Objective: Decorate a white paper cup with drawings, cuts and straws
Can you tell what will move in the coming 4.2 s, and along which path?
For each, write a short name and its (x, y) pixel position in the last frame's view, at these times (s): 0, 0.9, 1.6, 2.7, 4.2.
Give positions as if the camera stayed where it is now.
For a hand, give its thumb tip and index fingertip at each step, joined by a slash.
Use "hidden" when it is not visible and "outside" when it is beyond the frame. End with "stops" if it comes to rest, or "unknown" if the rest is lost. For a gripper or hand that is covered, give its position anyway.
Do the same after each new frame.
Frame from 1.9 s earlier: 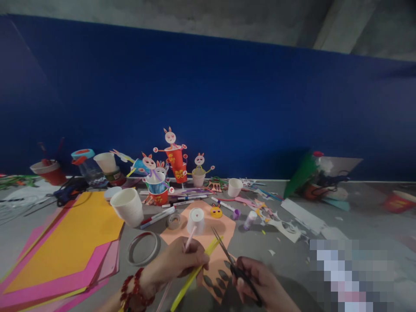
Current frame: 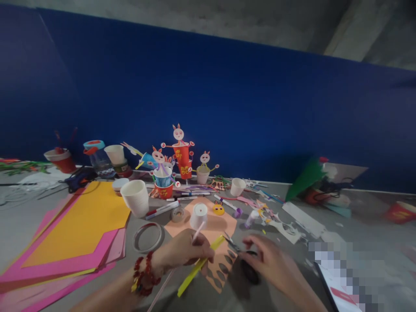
yellow split straw: (200, 266) (208, 239) (200, 239) (203, 242) (196, 246)
pale pink straw: (176, 268) (189, 256) (181, 260) (195, 260) (192, 258)
left hand: (217, 251)/(211, 263) (202, 219)/(200, 226) (195, 212)/(196, 225) (202, 228)/(202, 234) (198, 230)/(202, 236)
right hand: (244, 255)/(241, 246) (210, 245)/(211, 248) (203, 215)/(208, 220) (201, 218)/(204, 224) (195, 226)/(198, 232)

